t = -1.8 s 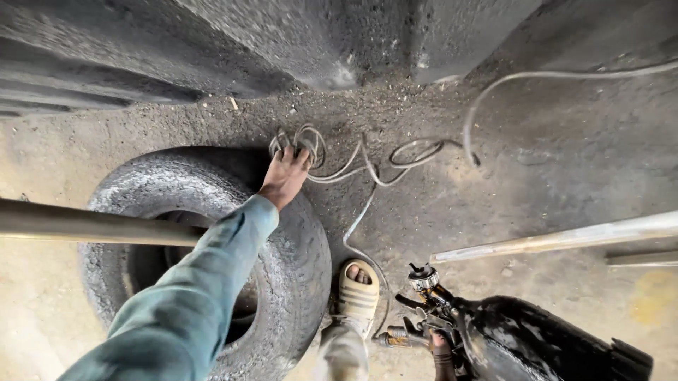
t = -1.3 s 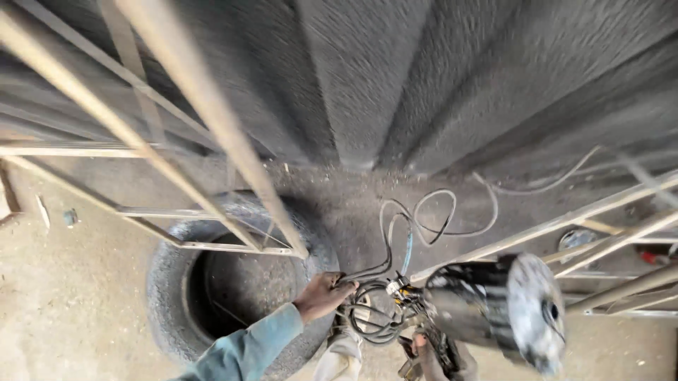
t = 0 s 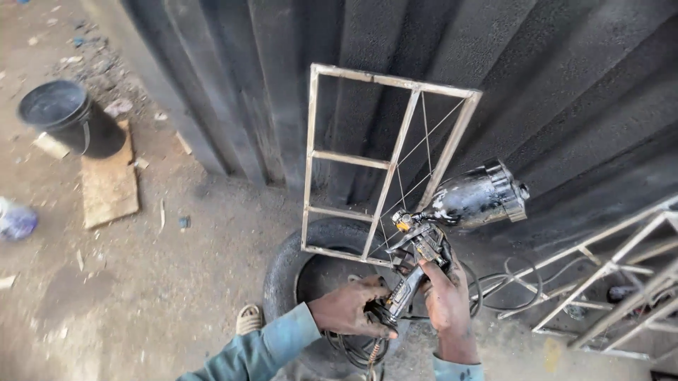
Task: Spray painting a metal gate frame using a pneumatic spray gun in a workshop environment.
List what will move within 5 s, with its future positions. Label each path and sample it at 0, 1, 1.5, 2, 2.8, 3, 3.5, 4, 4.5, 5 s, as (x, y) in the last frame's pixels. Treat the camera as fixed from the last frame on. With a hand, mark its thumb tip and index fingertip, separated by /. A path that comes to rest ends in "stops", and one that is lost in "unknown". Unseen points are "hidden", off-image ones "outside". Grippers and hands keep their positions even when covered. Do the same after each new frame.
pneumatic spray gun with black cup: (443, 220) (339, 193) (341, 32) (338, 15) (363, 25) (372, 23) (336, 11) outside (405, 8) (474, 31)
coiled grey air hose: (358, 337) (228, 273) (273, 167) (286, 152) (286, 144) (285, 144) (282, 148) (283, 144) (283, 137) (283, 127)
left hand: (390, 336)/(390, 294) (239, 275)/(276, 243) (284, 175)/(312, 161) (295, 163)/(314, 159) (294, 153)/(314, 150) (293, 150)/(312, 151) (287, 155)/(313, 154) (288, 154)/(312, 151) (295, 150)/(310, 142) (296, 138)/(312, 133)
right hand: (434, 272)/(429, 257) (277, 217)/(304, 203) (291, 107)/(307, 93) (300, 73)/(315, 65) (334, 63)/(346, 61) (347, 60)/(359, 52) (310, 52)/(312, 54) (330, 47)/(330, 47) (381, 47)/(384, 45) (437, 67)/(452, 68)

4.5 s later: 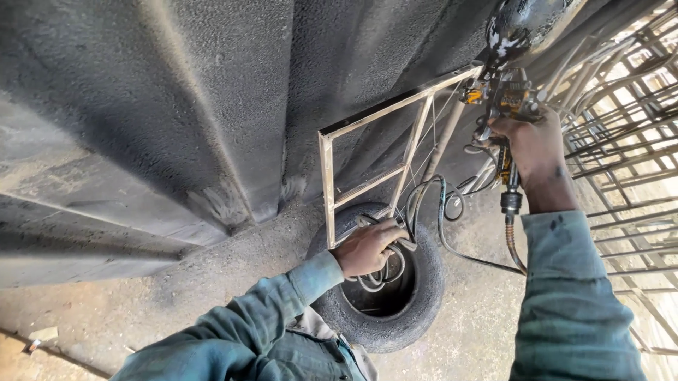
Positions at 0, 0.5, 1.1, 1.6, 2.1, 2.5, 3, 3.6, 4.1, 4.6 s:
pneumatic spray gun with black cup: (511, 69) (548, 49) (551, 56) (487, 90) (553, 76) (526, 58) (511, 101) (469, 152) (540, 144) (510, 143)
coiled grey air hose: (381, 254) (381, 248) (376, 247) (373, 252) (369, 258) (370, 260) (366, 258) (370, 275) (390, 299) (394, 287)
left hand: (390, 252)/(408, 238) (391, 244)/(407, 228) (387, 241)/(402, 226) (383, 249)/(397, 235) (379, 256)/(393, 235) (380, 257)/(394, 236) (378, 257)/(390, 244) (380, 269)/(386, 255) (399, 287)/(401, 268) (397, 279)/(405, 267)
right hand: (493, 124)/(490, 117) (516, 101)/(524, 92) (513, 111)/(525, 97) (463, 154)/(471, 144) (522, 132)/(516, 119) (506, 109)/(505, 104) (461, 167)/(467, 156) (433, 204)/(446, 200) (494, 187)/(506, 186) (476, 197)/(476, 186)

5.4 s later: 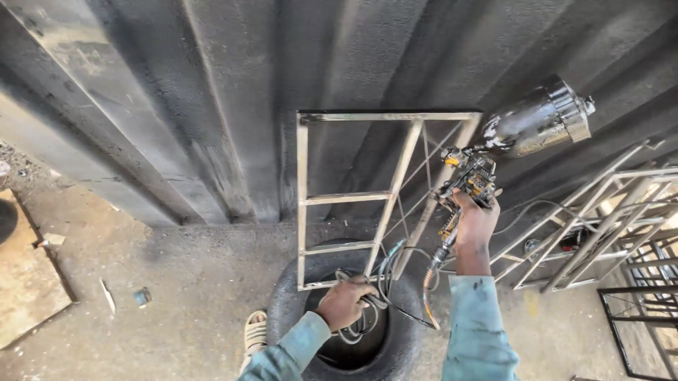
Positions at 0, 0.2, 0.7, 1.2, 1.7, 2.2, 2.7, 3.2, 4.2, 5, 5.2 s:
pneumatic spray gun with black cup: (493, 150) (529, 155) (545, 157) (544, 161) (462, 162) (384, 164) (365, 201) (374, 165) (362, 203) (468, 264) (523, 289)
coiled grey air hose: (362, 307) (378, 320) (390, 328) (385, 327) (374, 318) (350, 329) (350, 328) (350, 331) (347, 330) (395, 364) (433, 379)
left hand: (365, 304)/(374, 295) (383, 313)/(394, 306) (391, 322)/(405, 314) (390, 323)/(402, 313) (375, 318)/(390, 304) (362, 327)/(370, 315) (357, 330)/(366, 318) (360, 333)/(369, 320) (357, 330)/(361, 322) (399, 361)/(415, 344) (440, 379)/(452, 358)
right hand: (453, 190)/(466, 196) (489, 190)/(520, 195) (499, 195)/(515, 189) (503, 203)/(509, 191) (430, 211)/(437, 199) (366, 219)/(388, 211) (356, 252)/(376, 242) (360, 222)/(374, 210) (350, 250)/(367, 242) (446, 308)/(449, 289) (505, 345)/(502, 316)

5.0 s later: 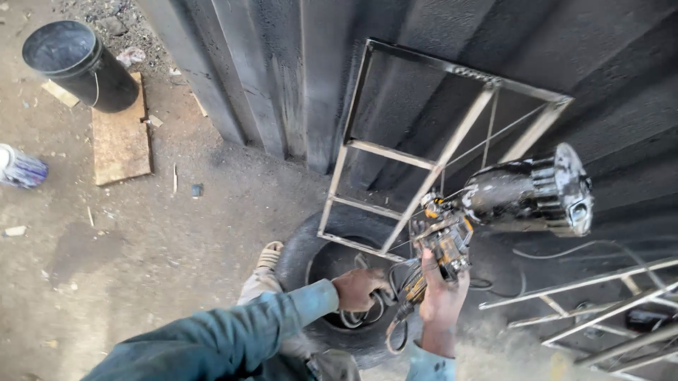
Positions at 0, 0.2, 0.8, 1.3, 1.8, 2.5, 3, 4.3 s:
pneumatic spray gun with black cup: (474, 214) (521, 256) (582, 208) (591, 127) (546, 159) (521, 81) (573, 117) (600, 123)
coiled grey air hose: (367, 296) (396, 327) (424, 315) (495, 293) (504, 308) (468, 303) (447, 290) (453, 303)
left hand: (371, 294)/(393, 290) (402, 329)/(424, 320) (436, 311)/(448, 303) (505, 284)/(505, 271) (512, 302)/(514, 290) (472, 294)/(473, 281) (451, 285)/(450, 269) (454, 296)/(455, 280)
right hand: (430, 245)/(443, 235) (473, 300)/(486, 278) (524, 240)/(553, 233) (560, 188)/(583, 171) (536, 211)/(550, 192) (496, 135)/(517, 113) (526, 155)/(556, 144) (556, 173)/(575, 151)

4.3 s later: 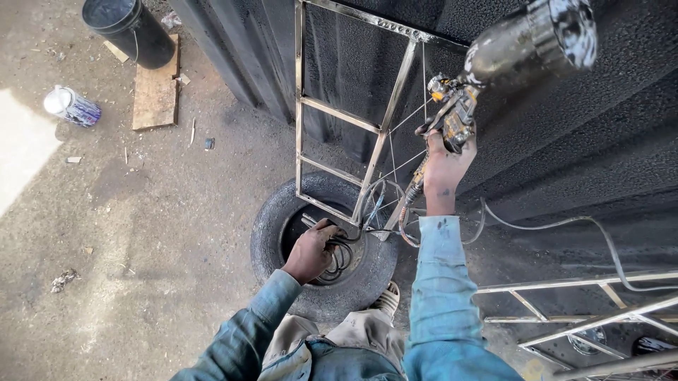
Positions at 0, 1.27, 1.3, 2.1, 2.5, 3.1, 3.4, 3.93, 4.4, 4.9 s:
pneumatic spray gun with black cup: (477, 83) (489, 85) (489, 84) (446, 153) (451, 151) (395, 104) (360, 85) (317, 62) (336, 70) (369, 88)
coiled grey air hose: (332, 254) (359, 258) (360, 258) (362, 261) (358, 261) (328, 249) (303, 240) (288, 241) (289, 240) (299, 242)
left hand: (334, 248)/(339, 235) (360, 251)/(365, 238) (361, 252)/(366, 238) (364, 258)/(371, 245) (359, 256)/(366, 245) (334, 244)/(342, 235) (309, 238)/(317, 228) (295, 236)/(298, 223) (295, 236)/(299, 222) (306, 238)/(313, 226)
right hand: (435, 135)/(452, 113) (454, 134)/(479, 129) (456, 135)/(481, 126) (427, 195)/(448, 191) (431, 196)/(447, 190) (384, 157)/(396, 140) (352, 136)/(370, 119) (321, 109)/(335, 91) (338, 116)/(348, 100) (363, 132)/(376, 114)

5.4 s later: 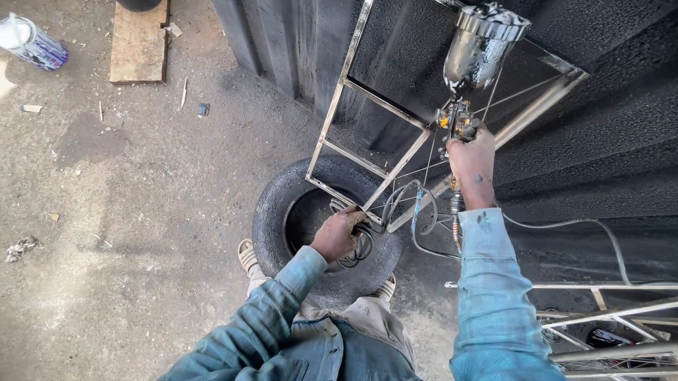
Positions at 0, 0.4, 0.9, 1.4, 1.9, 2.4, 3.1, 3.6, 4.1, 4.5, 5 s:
pneumatic spray gun with black cup: (464, 95) (453, 96) (435, 59) (451, 30) (463, 124) (558, 123) (519, 167) (555, 112) (577, 127) (562, 142) (503, 149)
coiled grey air hose: (354, 238) (349, 237) (335, 225) (331, 217) (346, 243) (385, 242) (377, 241) (377, 242) (372, 240) (372, 236) (365, 235)
left hand: (361, 236)/(369, 222) (357, 235)/(365, 221) (342, 220)/(348, 208) (336, 211)/(340, 196) (346, 237)/(361, 235) (393, 241)/(401, 232) (385, 242)/(394, 234) (386, 243)/(394, 234) (379, 238)/(386, 228) (380, 237)/(388, 227) (371, 238)/(377, 229)
right hand: (449, 145)/(458, 129) (436, 150)/(453, 142) (412, 110)/(440, 103) (419, 81)/(440, 67) (430, 165)/(456, 162) (500, 168)/(523, 164) (477, 199)/(493, 188) (502, 155)/(525, 139) (516, 155)/(545, 151) (505, 162)/(528, 170) (463, 177)/(484, 169)

